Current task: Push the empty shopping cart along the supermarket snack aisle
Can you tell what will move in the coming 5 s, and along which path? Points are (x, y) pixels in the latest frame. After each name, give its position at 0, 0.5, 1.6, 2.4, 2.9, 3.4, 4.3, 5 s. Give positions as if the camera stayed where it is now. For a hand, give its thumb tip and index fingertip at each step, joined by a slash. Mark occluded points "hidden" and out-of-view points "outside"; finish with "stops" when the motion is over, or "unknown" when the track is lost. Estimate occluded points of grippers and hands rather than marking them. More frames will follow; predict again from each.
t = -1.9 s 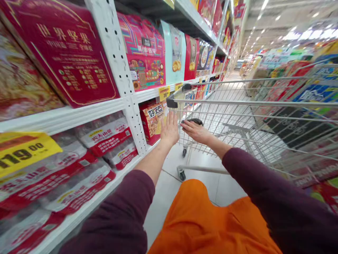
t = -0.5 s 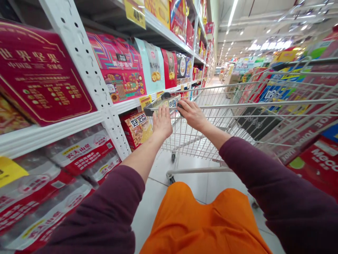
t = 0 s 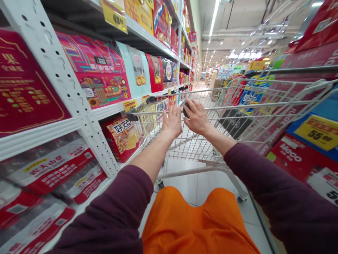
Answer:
metal wire shopping cart: (203, 134) (205, 131) (209, 130) (211, 129) (208, 132) (206, 131) (202, 132) (203, 132)
dark grey cloth: (187, 110) (244, 103) (240, 106) (241, 99) (245, 103) (246, 104) (216, 107) (209, 106)
left hand: (178, 122)/(180, 107) (177, 122)/(176, 107) (194, 121)/(193, 103) (203, 121)/(202, 104) (204, 123)/(204, 105) (202, 124)/(204, 106) (191, 124)/(190, 106) (199, 116)/(202, 98)
right hand: (185, 116)/(181, 105) (240, 107)/(235, 101) (241, 106)/(235, 101) (238, 104)/(240, 92) (244, 105)/(246, 96) (246, 104)/(245, 100) (215, 110)/(214, 102) (208, 111)/(209, 97)

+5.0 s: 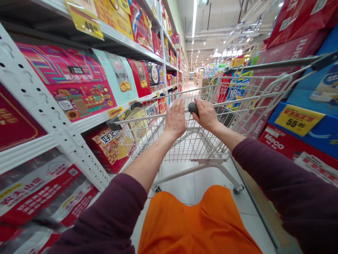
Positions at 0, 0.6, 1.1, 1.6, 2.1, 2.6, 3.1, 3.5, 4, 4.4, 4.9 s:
dark grey cloth: (193, 108) (210, 110) (177, 115) (177, 114) (145, 121) (134, 123) (152, 120) (142, 121) (161, 117) (179, 115) (175, 114)
left hand: (183, 119)/(184, 100) (206, 106)/(204, 103) (175, 118)/(175, 106) (176, 117)/(179, 108) (144, 122)/(142, 113) (134, 124)/(132, 116) (152, 122)/(151, 114) (143, 122)/(142, 114) (160, 120)/(161, 111) (176, 118)/(179, 109) (172, 115)/(174, 109)
right hand: (193, 112)/(192, 99) (206, 115)/(205, 98) (206, 114)/(202, 101) (207, 114)/(203, 102) (207, 115)/(202, 103) (200, 117)/(195, 105) (198, 119)/(196, 105) (197, 119)/(194, 105) (196, 119)/(195, 104) (194, 119)/(193, 105) (208, 116)/(206, 101)

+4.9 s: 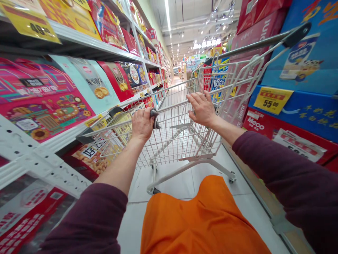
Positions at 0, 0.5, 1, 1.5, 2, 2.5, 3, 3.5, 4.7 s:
dark grey cloth: (154, 115) (168, 111) (174, 110) (178, 107) (170, 109) (181, 105) (171, 108) (178, 106) (178, 104)
left hand: (151, 117)/(152, 110) (166, 114)/(167, 106) (172, 112)/(172, 103) (175, 110)/(176, 102) (168, 112)/(169, 104) (180, 107)/(180, 101) (170, 110)/(172, 104) (177, 109)/(177, 98) (172, 118)/(166, 108)
right hand: (187, 112)/(183, 97) (188, 112)/(185, 96) (187, 113)/(185, 97) (191, 112)/(187, 97) (190, 112)/(185, 97) (189, 113)/(185, 98) (188, 114)/(184, 98) (188, 114)/(184, 98) (180, 109)/(176, 98)

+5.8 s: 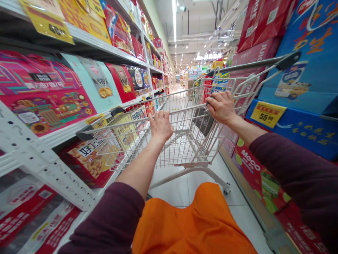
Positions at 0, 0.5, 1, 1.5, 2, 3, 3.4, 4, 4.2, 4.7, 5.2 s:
dark grey cloth: (210, 104) (194, 106) (205, 104) (185, 108) (185, 108) (176, 110) (185, 108) (182, 109) (176, 112) (174, 111) (161, 115)
left hand: (170, 125)/(169, 111) (175, 128)/(175, 109) (175, 128)/(174, 109) (168, 129)/(167, 109) (169, 129)/(167, 111) (158, 132)/(155, 113) (158, 134)/(153, 114) (151, 136)/(146, 116) (152, 136)/(147, 116) (146, 138)/(139, 118) (143, 139)/(139, 120)
right hand: (207, 105)/(204, 101) (193, 110)/(189, 105) (204, 106)/(201, 101) (185, 112)/(180, 108) (185, 112)/(180, 108) (177, 115)/(172, 110) (185, 112)/(180, 107) (181, 115)/(175, 110) (177, 117)/(170, 111) (175, 116)/(168, 112) (162, 120)/(154, 116)

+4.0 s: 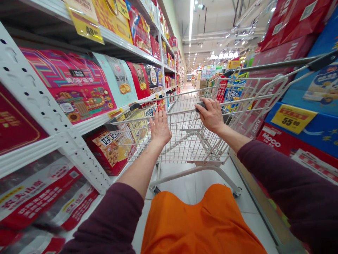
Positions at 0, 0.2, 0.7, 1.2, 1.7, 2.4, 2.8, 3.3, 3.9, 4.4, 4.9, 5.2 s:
dark grey cloth: (200, 107) (194, 109) (192, 108) (179, 111) (183, 111) (192, 109) (175, 113) (178, 112) (192, 110) (160, 116) (166, 114) (144, 120)
left hand: (168, 131)/(165, 112) (168, 131)/(166, 111) (163, 132)/(158, 113) (161, 132)/(158, 114) (159, 134)/(155, 114) (157, 134)/(152, 116) (156, 134)/(152, 116) (165, 123)/(165, 104) (191, 110)/(190, 107) (161, 120)/(160, 108) (163, 119)/(165, 109) (143, 122)/(141, 112)
right hand: (199, 112)/(193, 107) (194, 113)/(188, 108) (193, 113)/(186, 108) (180, 116)/(172, 112) (184, 115)/(177, 111) (191, 114)/(186, 109) (176, 118)/(169, 113) (181, 117)/(175, 106) (189, 124)/(191, 104) (190, 125)/(187, 109) (181, 123)/(175, 109) (180, 124)/(175, 111)

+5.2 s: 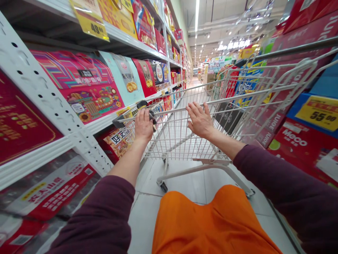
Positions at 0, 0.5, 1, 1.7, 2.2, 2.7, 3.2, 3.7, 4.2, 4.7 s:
metal wire shopping cart: (196, 132) (195, 133) (195, 133) (197, 134) (202, 132) (204, 131) (205, 131) (205, 131) (206, 130) (202, 131)
dark grey cloth: (152, 117) (152, 117) (146, 117) (173, 111) (181, 108) (186, 108) (186, 107) (198, 105) (209, 102) (192, 107)
left hand: (151, 120)/(148, 109) (149, 122)/(150, 111) (146, 120)/(146, 110) (171, 115)/(174, 106) (179, 112)/(181, 103) (184, 111)/(185, 102) (182, 110)/(185, 100) (194, 108)/(198, 99) (203, 109)/(208, 96) (194, 113)/(187, 98)
right hand: (189, 121)/(185, 107) (190, 122)/(186, 108) (187, 123)/(186, 108) (191, 121)/(187, 106) (202, 117)/(202, 101) (202, 117)/(202, 100) (215, 113)/(213, 96) (219, 112)/(216, 94) (223, 111)/(223, 94) (193, 112)/(190, 102)

